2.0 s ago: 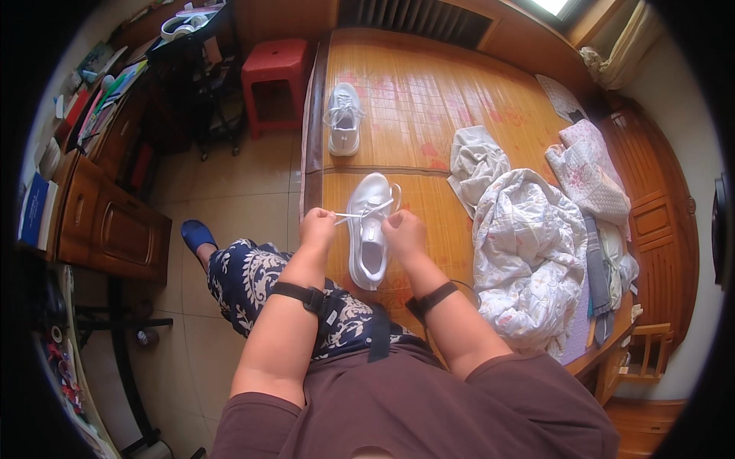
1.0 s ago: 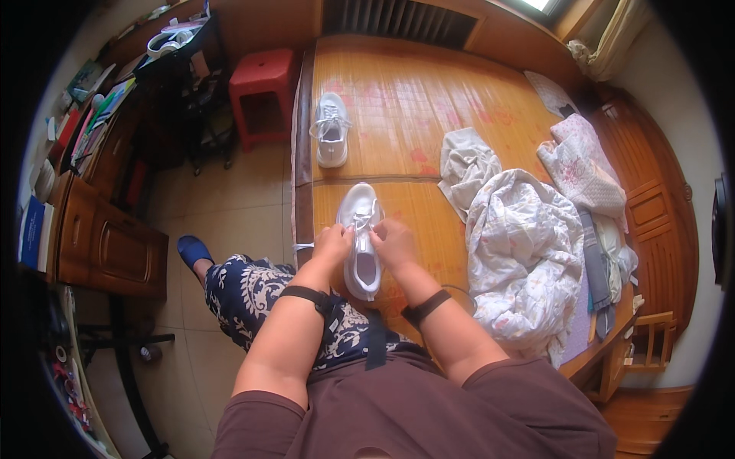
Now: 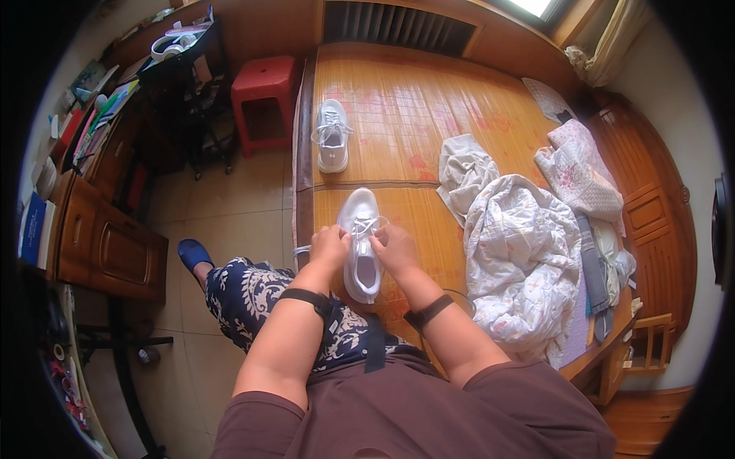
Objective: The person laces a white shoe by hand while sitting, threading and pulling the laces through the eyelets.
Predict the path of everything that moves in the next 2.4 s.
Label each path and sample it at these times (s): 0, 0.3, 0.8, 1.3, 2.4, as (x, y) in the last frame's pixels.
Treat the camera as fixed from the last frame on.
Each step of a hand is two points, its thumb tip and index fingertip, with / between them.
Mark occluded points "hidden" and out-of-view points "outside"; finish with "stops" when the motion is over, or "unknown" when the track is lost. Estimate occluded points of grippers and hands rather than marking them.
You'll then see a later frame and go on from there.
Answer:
white shoelace: (361, 229) (360, 230) (341, 230) (338, 230) (357, 229)
left hand: (348, 234)/(344, 232) (351, 235)/(346, 234) (299, 213)/(298, 216) (278, 208)/(279, 209) (340, 225)/(332, 221)

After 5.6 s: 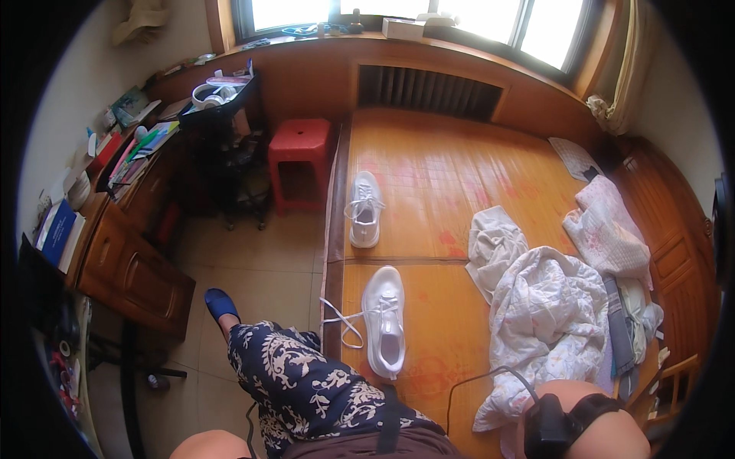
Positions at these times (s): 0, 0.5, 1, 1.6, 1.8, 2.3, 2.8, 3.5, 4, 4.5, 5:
white shoelace: (348, 320) (348, 320) (348, 320) (379, 308) (378, 309) (374, 310) (379, 309) (383, 306) (369, 304) (373, 293) (365, 279)

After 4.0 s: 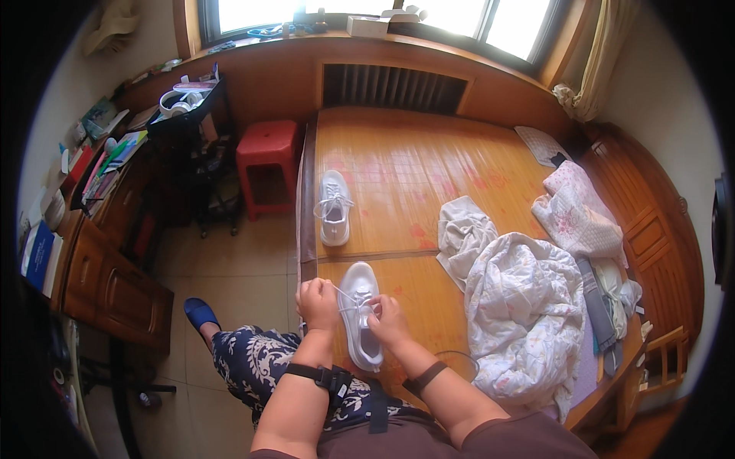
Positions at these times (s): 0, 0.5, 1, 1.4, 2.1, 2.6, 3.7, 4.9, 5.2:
white shoelace: (348, 301) (351, 289) (343, 275) (344, 284) (305, 282) (337, 287) (359, 304) stops
left hand: (329, 279)/(328, 285) (348, 281)/(349, 293) (303, 263)/(309, 269) (342, 281)/(346, 286) (270, 264)/(277, 276) (330, 277)/(337, 277) (356, 298)/(358, 294) stops
right hand: (372, 312)/(373, 302) (352, 291)/(354, 285) (381, 280)/(384, 278) (346, 286)/(343, 279) (325, 264)/(321, 269) (345, 289)/(346, 284) (364, 296)/(364, 304) (362, 299)/(357, 304) (369, 300)/(367, 306)

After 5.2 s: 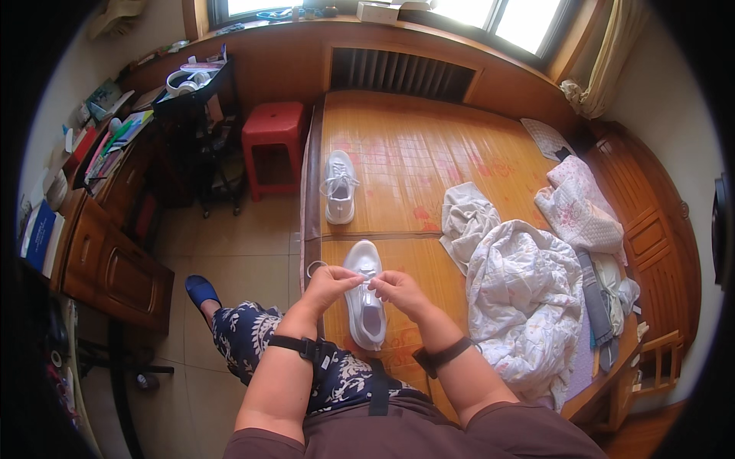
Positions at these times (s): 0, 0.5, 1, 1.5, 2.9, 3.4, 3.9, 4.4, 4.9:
left hand: (362, 276)/(360, 277) (361, 280)/(358, 275) (359, 282)/(354, 280) (369, 285)/(365, 283) (370, 288)/(366, 286) stops

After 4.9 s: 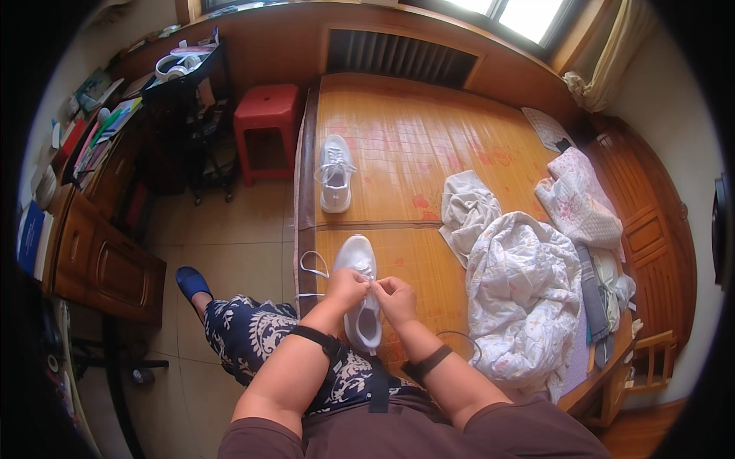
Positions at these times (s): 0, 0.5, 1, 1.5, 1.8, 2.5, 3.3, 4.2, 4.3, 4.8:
white shoelace: (369, 279) (371, 279) (374, 287) (392, 280) (375, 277) (387, 283) (386, 282) (378, 278) (375, 278) (389, 285)
left hand: (366, 280)/(364, 283) (370, 283)/(366, 282) (370, 284)/(367, 281) (370, 284)/(365, 281) (369, 284)/(365, 283) (369, 285)/(365, 283) (370, 282)/(365, 282) (364, 263)/(362, 276) (367, 268)/(364, 275) (364, 295)/(359, 266)
right hand: (374, 280)/(375, 284) (376, 277)/(376, 281) (376, 277)/(374, 283) (427, 267)/(426, 272) (379, 278)/(383, 277) (403, 263)/(408, 262) (401, 269)/(405, 268) (386, 277)/(390, 282) (385, 279)/(389, 283) (412, 282)/(416, 286)

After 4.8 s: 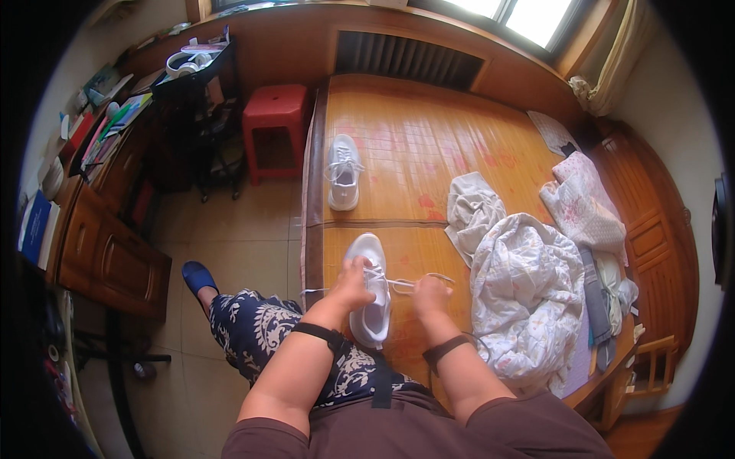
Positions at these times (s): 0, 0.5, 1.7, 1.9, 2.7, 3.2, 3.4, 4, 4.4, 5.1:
white shoelace: (395, 282) (404, 279) (376, 274) (373, 273) (366, 270) (348, 253) (343, 239) (358, 262) (350, 252) (352, 260)
left hand: (370, 291)/(366, 262) (368, 291)/(361, 264) (359, 266)/(353, 277) (345, 243)/(349, 258) (361, 255)/(359, 264) (307, 230)/(315, 245) (302, 228)/(312, 242) (352, 247)/(355, 254) (320, 231)/(329, 242) (329, 235)/(340, 246)
right hand: (417, 279)/(421, 283) (427, 263)/(431, 265) (382, 278)/(385, 272) (380, 280)/(384, 274) (367, 267)/(372, 249) (380, 263)/(381, 263) (363, 269)/(368, 252) (365, 261)/(368, 262) (368, 259)/(368, 252) (363, 258)/(363, 267)

